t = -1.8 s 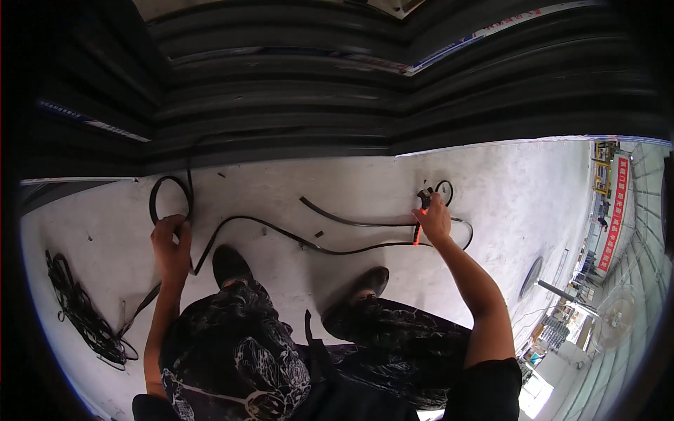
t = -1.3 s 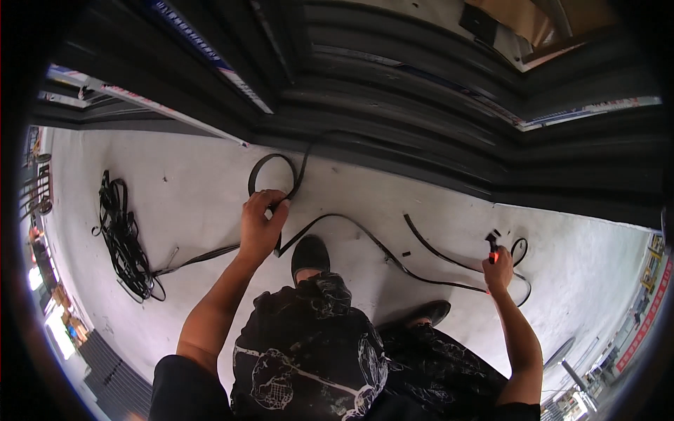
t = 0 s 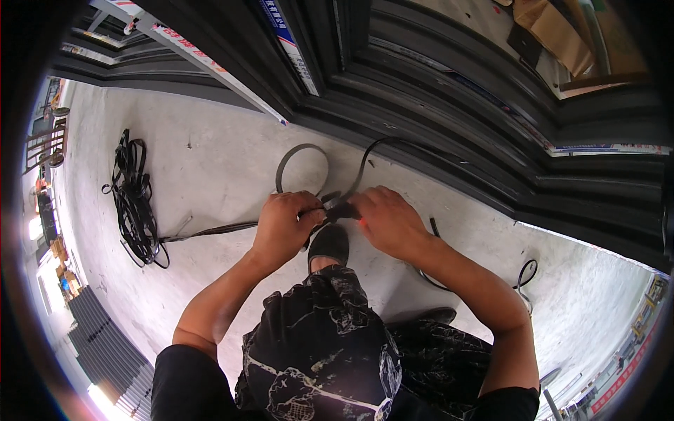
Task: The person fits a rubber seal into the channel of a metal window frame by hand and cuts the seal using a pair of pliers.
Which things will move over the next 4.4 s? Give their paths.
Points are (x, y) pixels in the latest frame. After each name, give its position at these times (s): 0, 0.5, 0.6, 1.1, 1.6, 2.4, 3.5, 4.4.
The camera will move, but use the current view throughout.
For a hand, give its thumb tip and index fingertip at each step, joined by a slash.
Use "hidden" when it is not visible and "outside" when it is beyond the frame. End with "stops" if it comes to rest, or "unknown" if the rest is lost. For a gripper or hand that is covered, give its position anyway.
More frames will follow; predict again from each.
orange-handled pliers: (350, 213) (373, 208) (372, 213) (396, 244) stops
short black rubber seal piece: (375, 143) (375, 131) (375, 131) (394, 155) (411, 144) (399, 137) (379, 121) (383, 124)
long black rubber seal strip with coiled end: (305, 205) (250, 198) (244, 219) stops
left hand: (318, 214)/(316, 211) (262, 200)/(264, 195) (279, 179)/(278, 155) (363, 170)/(358, 164) (367, 137)/(366, 129) (350, 132)/(352, 123) (354, 117)/(358, 110) (367, 121)/(373, 113)
right hand: (361, 221)/(356, 203) (388, 215)/(388, 208) (387, 217)/(385, 208) (410, 218)/(412, 213) (461, 165)/(465, 160) (438, 153)/(445, 146) (402, 136)/(409, 130) (395, 132)/(401, 126)

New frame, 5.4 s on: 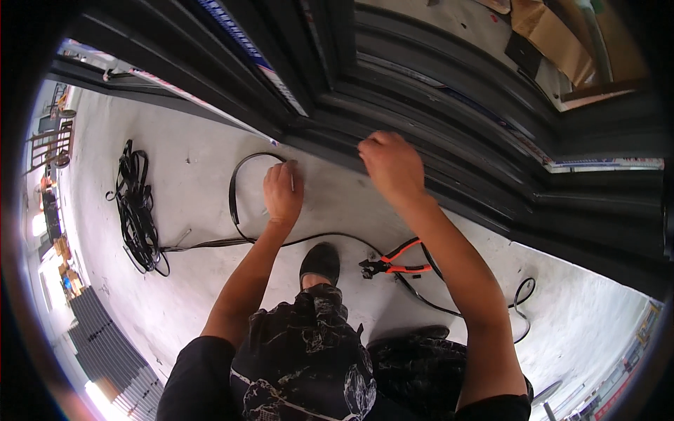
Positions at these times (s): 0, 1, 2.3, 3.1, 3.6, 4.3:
short black rubber seal piece: (353, 142) (352, 135) (345, 137) (359, 146) (362, 147) (373, 146)
left hand: (296, 174)/(295, 164) (276, 180)/(268, 164) stops
right hand: (370, 158)/(368, 153) (326, 125)/(330, 123) (305, 126)/(322, 118) (345, 140)/(343, 136) (334, 132)/(333, 130) (326, 128)/(327, 125)

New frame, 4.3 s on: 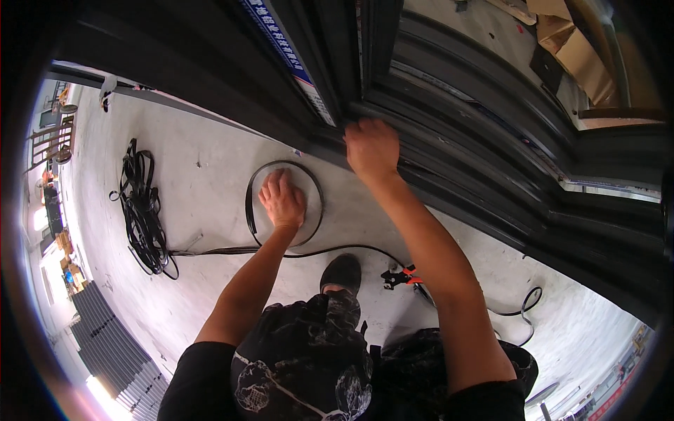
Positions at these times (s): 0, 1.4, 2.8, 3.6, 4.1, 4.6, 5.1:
short black rubber seal piece: (400, 160) (405, 165) (414, 172) (450, 187) hidden hidden hidden
left hand: (294, 188)/(287, 170) (294, 190)/(288, 171) (290, 190)/(283, 172) (282, 182)/(276, 164) (350, 187)/(349, 181) (362, 180)/(362, 161) (288, 127)/(262, 124)
right hand: (352, 138)/(353, 135) (398, 161)/(398, 157) (438, 180)/(445, 180) (511, 229)/(512, 225) (504, 306)/(506, 288) (545, 285)/(567, 276) (560, 262)/(578, 257)

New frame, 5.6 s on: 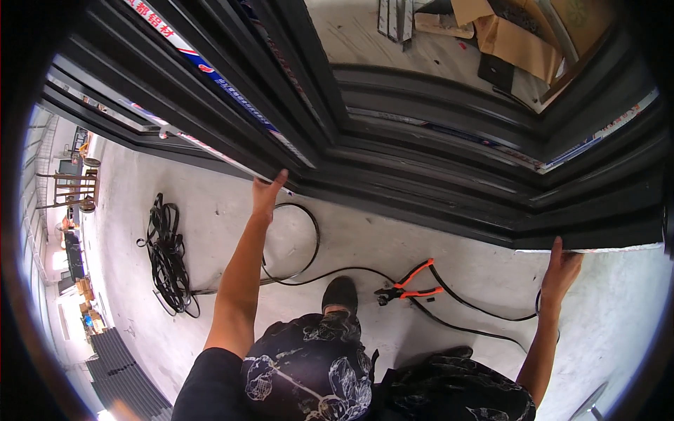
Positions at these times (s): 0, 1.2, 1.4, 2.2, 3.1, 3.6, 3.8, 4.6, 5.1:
orange-handled pliers: (401, 290) (401, 290) (401, 290) (414, 290) (396, 309) stops
long black rubber seal strip: (469, 330) (469, 330) (469, 330) (484, 336) (471, 330) (486, 332) stops
dark metal window frame: (409, 208) (423, 242) (434, 248) (415, 245) stops
left hand: (286, 171)/(276, 164) (274, 198)/(268, 195) (286, 220)/(282, 218) (396, 286)/(395, 275) (399, 293)/(394, 287) (364, 243)/(366, 224) (355, 223)/(359, 195) (488, 327)/(512, 303) (437, 355)/(444, 333)
right hand: (559, 238)/(566, 239) (553, 272)/(566, 273) (548, 281)/(562, 278) (456, 309)/(455, 304) (467, 315)/(464, 312) (492, 337)/(500, 326) (475, 352)/(482, 346) (458, 305)/(462, 302) (459, 330)/(461, 329)

